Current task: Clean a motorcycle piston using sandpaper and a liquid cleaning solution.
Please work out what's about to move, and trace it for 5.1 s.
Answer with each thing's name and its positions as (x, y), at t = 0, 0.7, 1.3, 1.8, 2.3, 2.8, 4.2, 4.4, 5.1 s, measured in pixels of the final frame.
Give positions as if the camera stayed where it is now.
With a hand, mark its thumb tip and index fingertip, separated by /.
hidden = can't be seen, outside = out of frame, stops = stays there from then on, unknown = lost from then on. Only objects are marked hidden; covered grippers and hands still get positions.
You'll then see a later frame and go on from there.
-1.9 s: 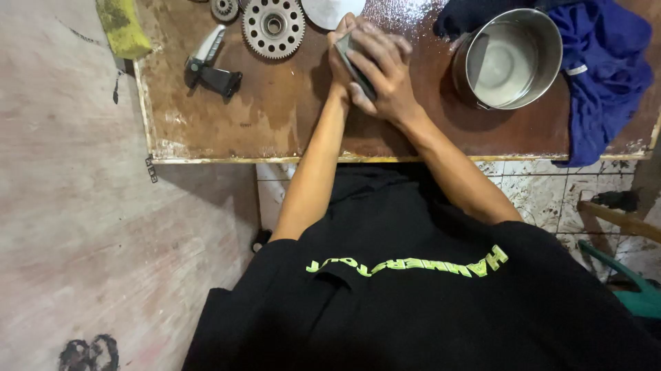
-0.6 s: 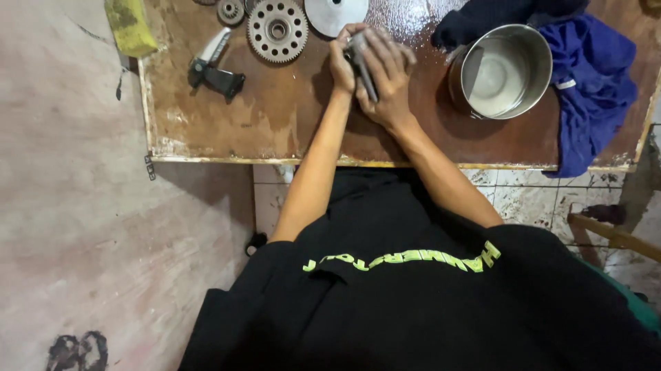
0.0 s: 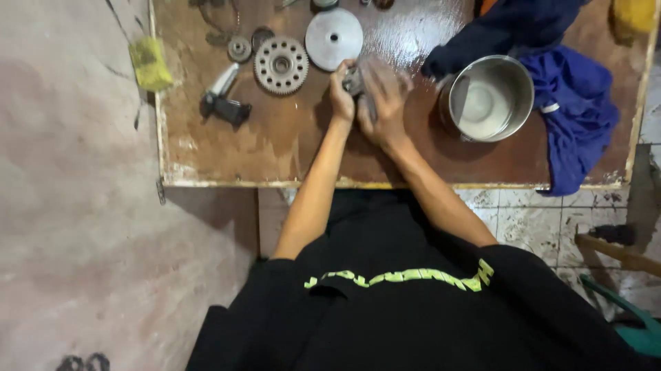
small metal piston: (352, 80) (350, 80) (352, 78) (351, 78) (351, 77) (354, 75) (347, 72) (348, 73) (352, 67)
folded gray sandpaper: (368, 88) (368, 85) (365, 86) (364, 88) (367, 82) (370, 81) (365, 80) (366, 77) (367, 74)
left hand: (338, 67)/(355, 63) (333, 67)/(355, 63) (333, 64)/(359, 58) (335, 65)/(358, 60) (333, 62)/(356, 58) (335, 60)/(357, 56) (336, 59)/(351, 54) (334, 62)/(352, 55) (334, 55)/(355, 48)
right hand: (362, 100)/(365, 68) (362, 97)/(364, 65) (361, 100)/(358, 73) (360, 101)/(361, 72) (357, 96)/(364, 61) (355, 94)/(369, 56) (355, 98)/(363, 59) (352, 96)/(368, 51) (354, 92)/(370, 52)

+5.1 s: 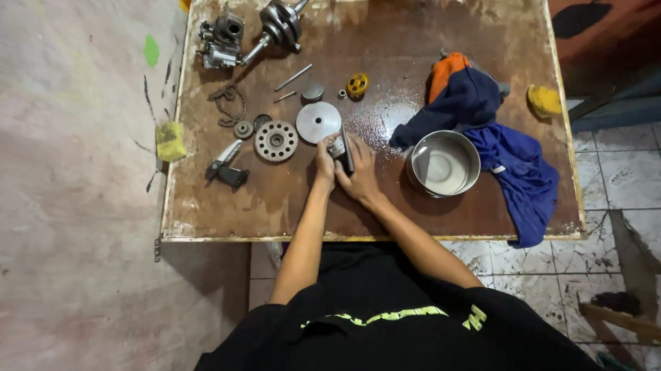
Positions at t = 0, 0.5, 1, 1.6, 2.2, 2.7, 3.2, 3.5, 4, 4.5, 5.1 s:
folded gray sandpaper: (347, 150) (348, 152) (346, 147) (343, 136) (343, 143) (350, 148) (349, 152) (348, 152) (346, 152) (342, 143) (348, 139)
left hand: (322, 139)/(339, 134) (322, 141)/(336, 137) (324, 137)/(337, 132) (324, 137)/(334, 134) (316, 142)/(329, 140) (325, 133)/(338, 136) (340, 140)/(343, 138) (331, 137)/(339, 137) (328, 140)/(339, 138) (328, 139)/(338, 134) (334, 136)/(342, 133)
right hand: (337, 164)/(348, 134) (336, 166)/(348, 134) (337, 160)/(347, 128) (335, 149)/(344, 116) (339, 150)/(344, 123) (343, 157)/(351, 129) (345, 157)/(346, 133) (345, 159)/(343, 133) (345, 156)/(342, 132) (344, 155)/(339, 133) (348, 152)/(347, 129)

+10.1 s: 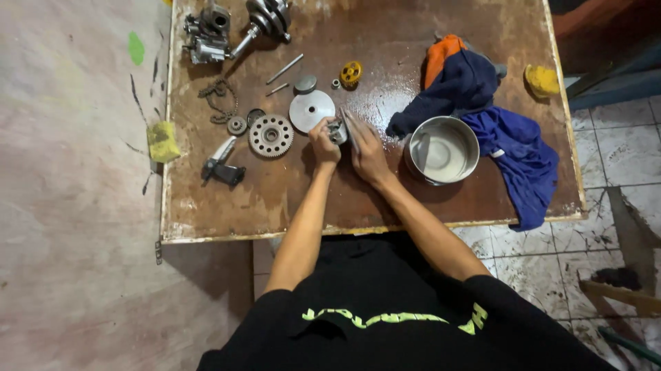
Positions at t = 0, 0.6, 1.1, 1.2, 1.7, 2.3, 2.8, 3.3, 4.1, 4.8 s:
folded gray sandpaper: (348, 128) (342, 143) (345, 138) (349, 131) (349, 130) (350, 136) (352, 133) (351, 132) (349, 134) (346, 144)
right hand: (355, 139)/(348, 118) (346, 147)/(341, 130) (349, 146)/(344, 125) (355, 147)/(347, 120) (357, 147)/(348, 120) (353, 144)/(349, 122) (356, 144)/(352, 120) (356, 147)/(351, 122) (356, 149)/(350, 126) (354, 154)/(344, 133)

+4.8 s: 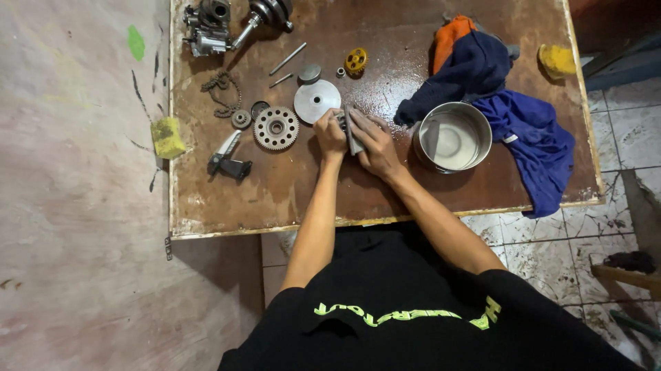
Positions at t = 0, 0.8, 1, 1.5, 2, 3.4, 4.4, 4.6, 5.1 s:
right hand: (360, 143)/(350, 120) (362, 132)/(355, 109) (357, 136)/(348, 116) (360, 134)/(353, 111) (361, 132)/(357, 104) stops

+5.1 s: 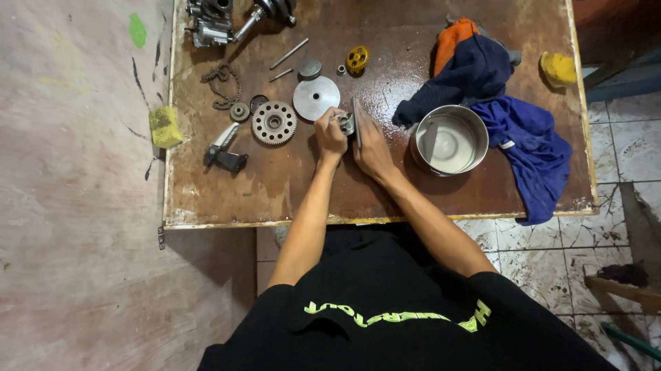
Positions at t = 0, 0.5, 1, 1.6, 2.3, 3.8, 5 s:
folded gray sandpaper: (356, 122) (357, 121) (353, 129) (356, 127) (343, 132) (358, 124) (358, 123)
right hand: (358, 136)/(358, 104) (354, 139)/(353, 105) (348, 148)/(354, 110) (347, 148)/(357, 115) (354, 142)/(347, 117) (362, 137)/(357, 113) (363, 135)/(359, 113)

